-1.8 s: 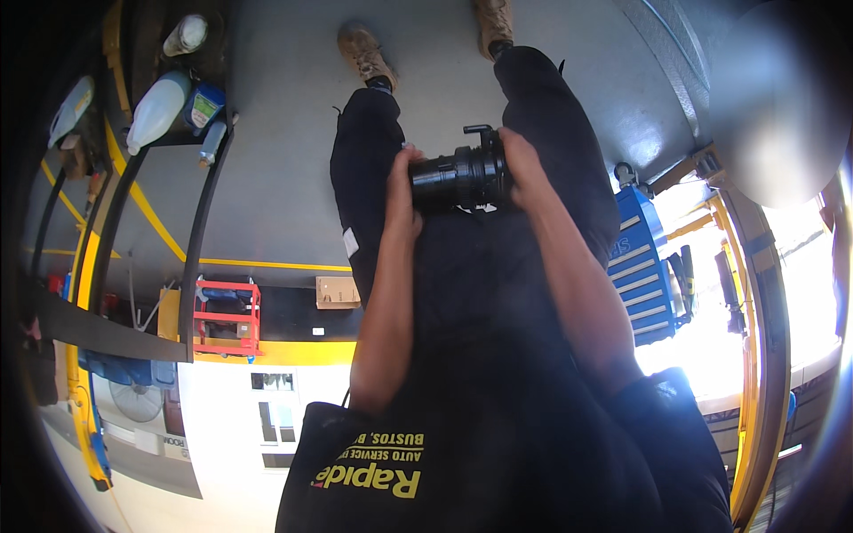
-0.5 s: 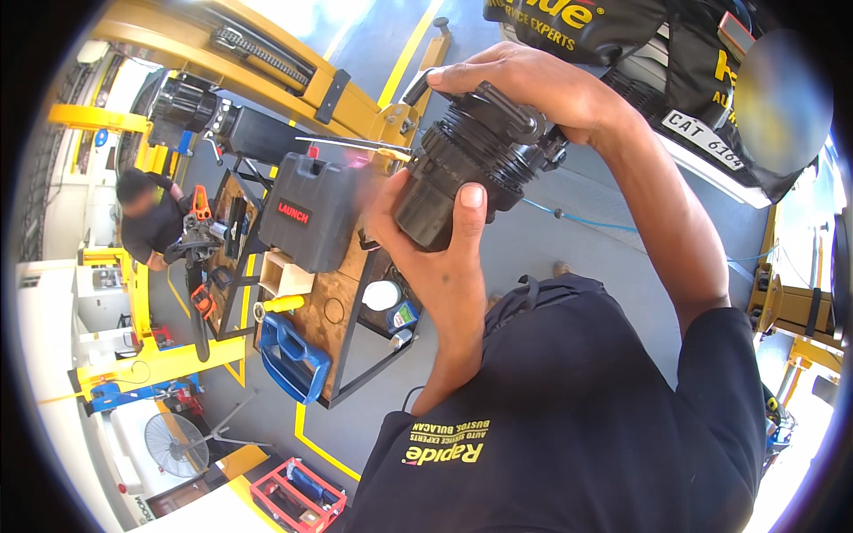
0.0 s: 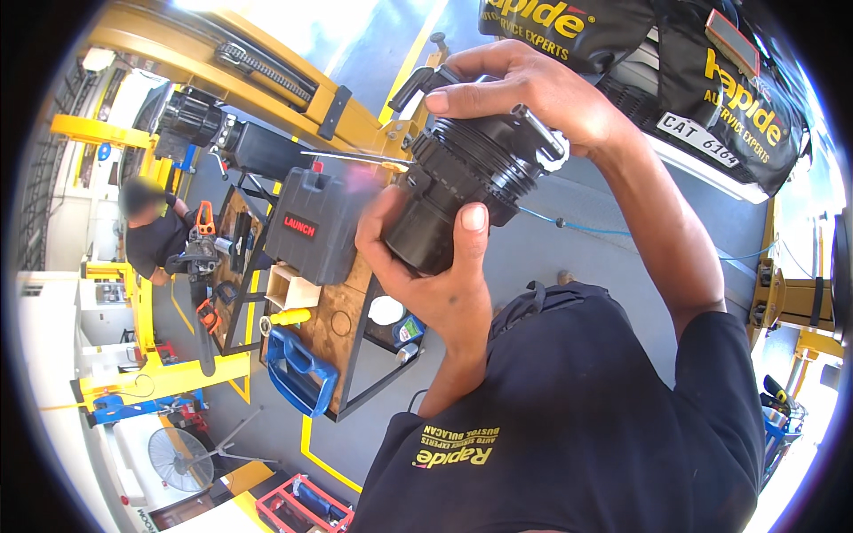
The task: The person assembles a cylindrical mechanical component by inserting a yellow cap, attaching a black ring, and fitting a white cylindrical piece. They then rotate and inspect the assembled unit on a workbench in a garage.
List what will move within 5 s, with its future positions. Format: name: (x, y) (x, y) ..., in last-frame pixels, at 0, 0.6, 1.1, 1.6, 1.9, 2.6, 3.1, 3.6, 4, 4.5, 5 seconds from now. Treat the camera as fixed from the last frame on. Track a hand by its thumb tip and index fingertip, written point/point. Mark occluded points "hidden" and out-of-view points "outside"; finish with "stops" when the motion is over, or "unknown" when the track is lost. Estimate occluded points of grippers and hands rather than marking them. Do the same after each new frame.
black cylindrical filter housing: (467, 173) (456, 180) (449, 166) (472, 162) (478, 163) (491, 203) (536, 315) (553, 366) stops
left hand: (467, 205)/(389, 192) (417, 210)/(374, 196) (397, 199)/(365, 183) (398, 179)/(414, 165) (407, 177)/(433, 161) (403, 218)/(400, 209) (507, 306)/(516, 309) (529, 358)/(537, 362) stops
right hand: (439, 107)/(444, 104) (428, 109)/(447, 106) (409, 98)/(429, 86) (413, 71)/(445, 92) (437, 74)/(470, 78) (501, 114)/(491, 156) (548, 283)/(539, 291) (567, 341)/(561, 346) (567, 346)/(560, 352) stops

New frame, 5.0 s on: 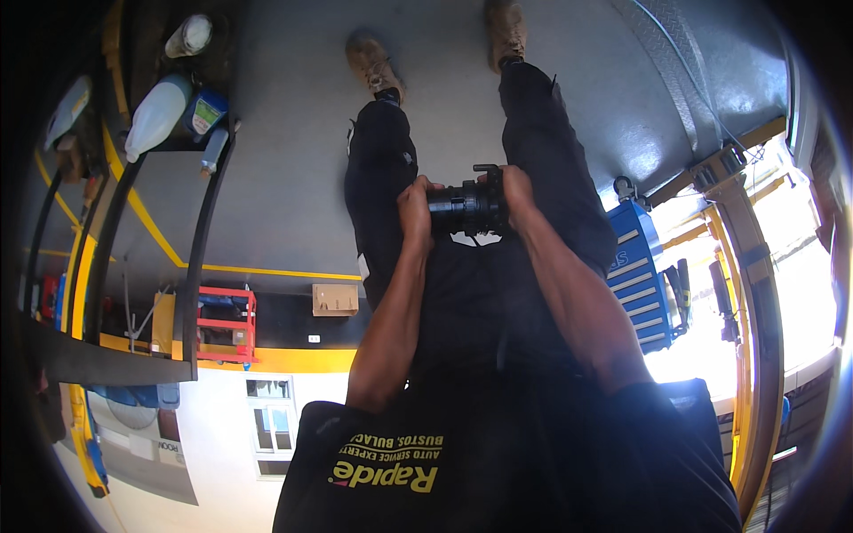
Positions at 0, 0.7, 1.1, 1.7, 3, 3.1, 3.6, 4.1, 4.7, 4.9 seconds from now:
black cylindrical filter housing: (468, 207) (473, 194) (481, 211) (479, 212) (473, 200) (473, 201) (476, 192) (478, 188) (472, 199) (472, 198)
left hand: (427, 181)/(441, 187) (431, 170)/(444, 172) (410, 183)/(434, 184) (419, 183)/(441, 186) (407, 182)/(432, 182) (407, 183)/(431, 182) (394, 172)/(429, 169) (430, 173)/(434, 177) (430, 180)/(443, 184) (432, 180)/(443, 186)
right hand: (497, 172)/(481, 177) (505, 158)/(495, 166) (507, 176)/(495, 180) (509, 181)/(498, 183) (501, 161)/(488, 170) (501, 161)/(488, 170) (508, 147)/(493, 153) (506, 140)/(490, 152) (486, 153)/(484, 171) (484, 153)/(485, 169)

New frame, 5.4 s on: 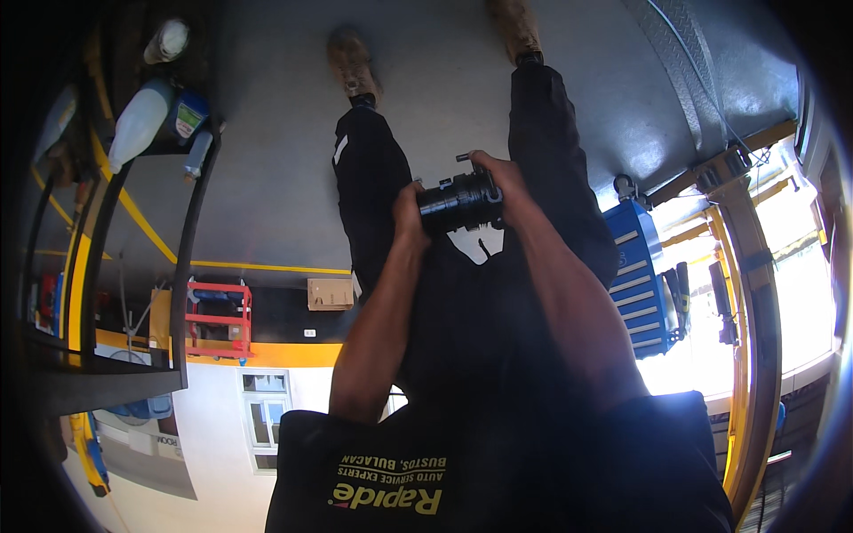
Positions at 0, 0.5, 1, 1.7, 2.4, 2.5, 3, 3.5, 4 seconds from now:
black cylindrical filter housing: (460, 203) (462, 202) (464, 206) (457, 182) (464, 199) stops
left hand: (417, 182)/(430, 188) (411, 170)/(435, 179) (415, 172)/(438, 183) (407, 161)/(425, 165) (412, 173)/(413, 161) (414, 177)/(425, 170) (420, 185)/(431, 197) (414, 169)/(421, 179) (420, 172)/(426, 184)
right hand: (471, 152)/(471, 171) (490, 146)/(481, 165) (487, 156)/(482, 171) (487, 129)/(478, 144) (489, 149)/(476, 164) (490, 149)/(477, 160) (481, 165)/(473, 175) (492, 158)/(488, 165) (484, 167)/(481, 174)

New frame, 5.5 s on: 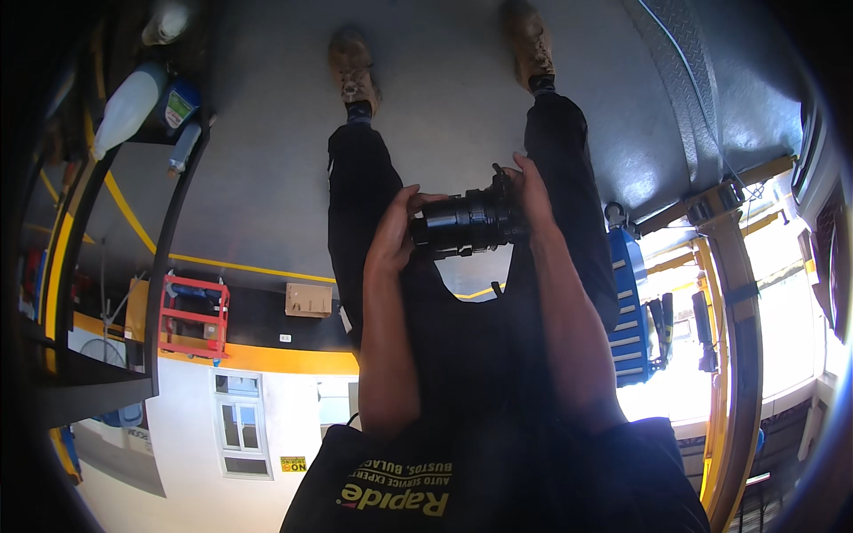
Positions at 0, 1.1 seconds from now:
left hand: (415, 187)/(443, 198) (425, 174)/(436, 185)

